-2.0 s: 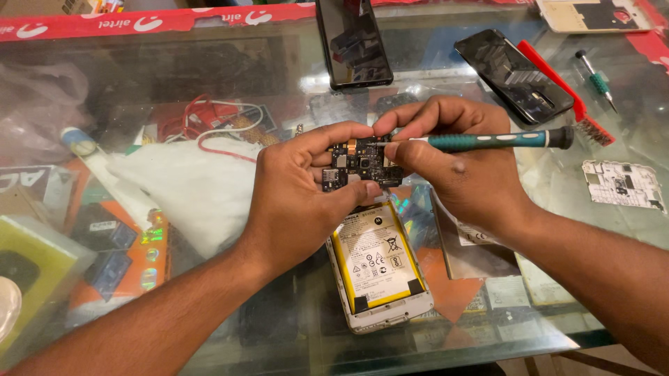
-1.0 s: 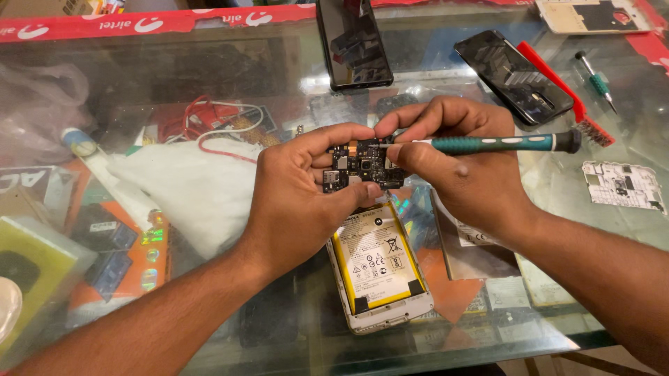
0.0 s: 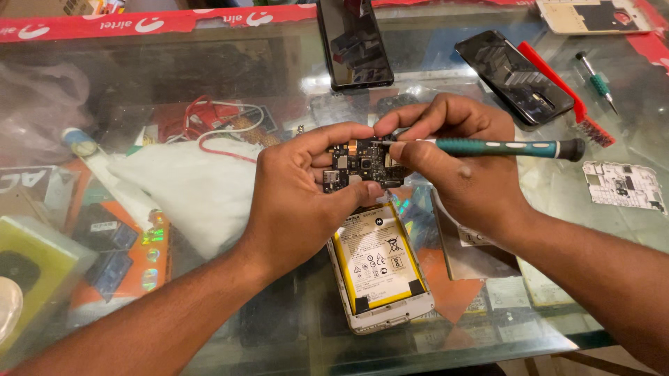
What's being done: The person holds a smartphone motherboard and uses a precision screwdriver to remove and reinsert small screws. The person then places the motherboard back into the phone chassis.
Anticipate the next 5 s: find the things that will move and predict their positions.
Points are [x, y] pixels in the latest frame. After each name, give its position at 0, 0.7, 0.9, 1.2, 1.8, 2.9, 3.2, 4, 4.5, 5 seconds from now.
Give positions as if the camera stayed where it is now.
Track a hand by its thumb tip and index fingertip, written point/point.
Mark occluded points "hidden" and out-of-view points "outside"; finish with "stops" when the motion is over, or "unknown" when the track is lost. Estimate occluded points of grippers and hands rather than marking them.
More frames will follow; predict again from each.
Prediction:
black smartphone motherboard: [366, 166] [360, 147] [362, 147] [361, 148] [361, 150] [363, 157] [362, 153] [365, 158] stops
large teal precision screwdriver: [489, 148] [475, 149] [475, 149] [479, 148] [476, 150] [480, 151] stops
left hand: [376, 188]/[373, 132] [370, 176]/[360, 108] [371, 177]/[361, 110] [371, 179]/[363, 112] [372, 178]/[363, 114] [372, 184]/[366, 121] [372, 181]/[364, 116] [375, 184]/[370, 123] stops
right hand: [401, 148]/[409, 146] [393, 159]/[397, 151] [395, 161]/[398, 153] [397, 161]/[403, 156] [394, 162]/[400, 157] [397, 167]/[404, 163] [397, 165]/[405, 161] [401, 166]/[408, 163] stops

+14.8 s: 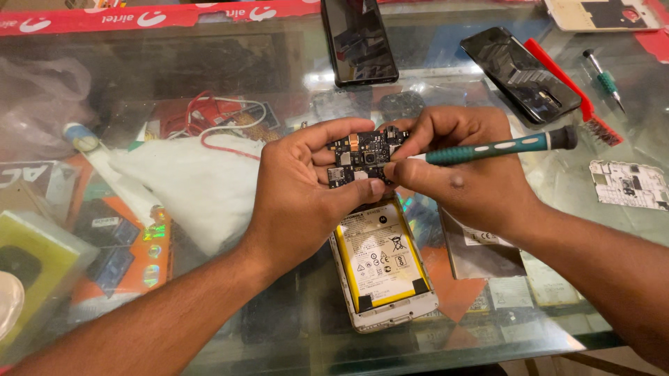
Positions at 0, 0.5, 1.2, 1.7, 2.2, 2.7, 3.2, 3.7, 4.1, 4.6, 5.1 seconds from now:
black smartphone motherboard: [369, 160] [369, 160] [370, 161] [372, 160] [370, 160] [371, 159] [371, 160] [374, 163] [372, 162] [366, 160] [357, 144]
large teal precision screwdriver: [479, 150] [482, 148] [491, 152] [492, 152] [487, 153] [488, 150] [484, 151] [487, 152] [497, 147] [506, 127] [524, 103]
left hand: [378, 183]/[375, 127] [378, 183]/[375, 126] [378, 185]/[375, 129] [380, 185]/[377, 128] [380, 183]/[377, 129] [380, 185]/[377, 129] [379, 184]/[376, 128] [383, 187]/[382, 133] [380, 187]/[378, 129] [361, 171]/[373, 128] [363, 153]/[362, 115]
right hand: [397, 167]/[403, 165] [399, 167]/[407, 163] [405, 169]/[414, 168] [404, 169]/[416, 168] [401, 169]/[410, 168] [401, 168]/[412, 167] [400, 169]/[409, 167] [404, 172]/[412, 169] [407, 170]/[418, 169] [429, 156]/[429, 154] [450, 103]/[454, 113]

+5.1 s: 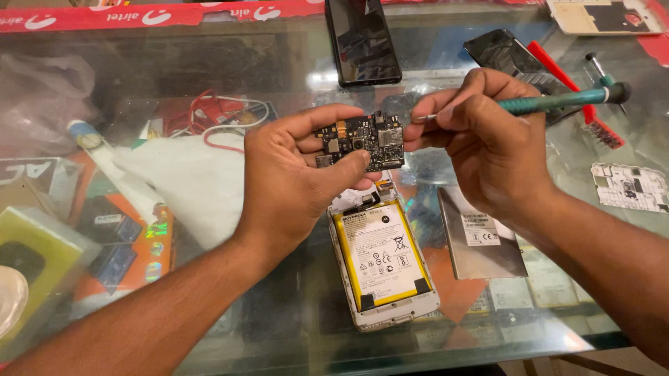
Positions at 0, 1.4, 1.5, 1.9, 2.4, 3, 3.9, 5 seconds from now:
black smartphone motherboard: [360, 144] [359, 141] [360, 141] [368, 139] [371, 142] stops
large teal precision screwdriver: [527, 106] [518, 122] [521, 116] [537, 107] [497, 141] [493, 145] [498, 152] [498, 156]
left hand: [366, 153]/[365, 116] [338, 152]/[360, 108] [339, 153]/[361, 109] [352, 150]/[371, 106] [361, 168]/[372, 110] [351, 154]/[373, 110] [353, 161]/[375, 107] [359, 166]/[373, 106]
right hand: [453, 105]/[457, 115] [424, 110]/[414, 102] [428, 105]/[415, 104] [509, 55]/[429, 84] [408, 138]/[425, 118] [404, 140]/[436, 130] [405, 138]/[442, 132] [407, 137]/[444, 134]

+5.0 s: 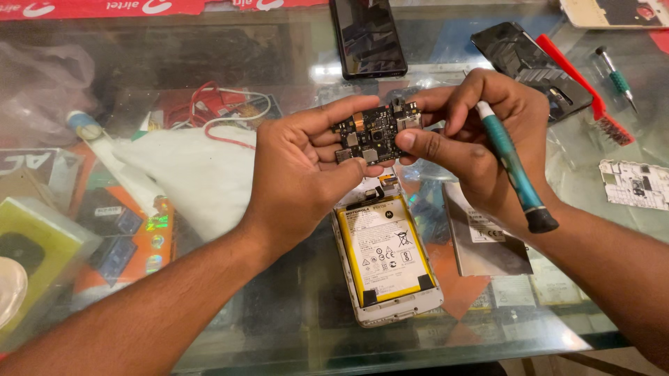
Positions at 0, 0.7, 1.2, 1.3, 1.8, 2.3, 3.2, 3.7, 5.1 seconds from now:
black smartphone motherboard: [378, 135] [377, 136] [378, 136] [378, 134] [378, 136] [375, 139] [369, 151] [371, 148] [360, 127]
large teal precision screwdriver: [504, 151] [503, 153] [502, 145] [504, 144] [504, 145] [499, 149] [490, 154] [493, 150] [519, 115]
left hand: [362, 160]/[377, 99] [361, 151]/[380, 102] [363, 161]/[374, 97] [363, 159]/[362, 104] [355, 150]/[363, 109] [345, 126]/[374, 118] [358, 141]/[368, 136] [357, 149]/[371, 126] [337, 123]/[346, 102]
right hand: [411, 131]/[449, 128] [410, 135]/[448, 130] [411, 133]/[448, 130] [411, 134]/[451, 128] [410, 136]/[452, 129] [408, 143]/[449, 137] [399, 154]/[440, 144] [402, 151]/[444, 142] [433, 116]/[462, 113]

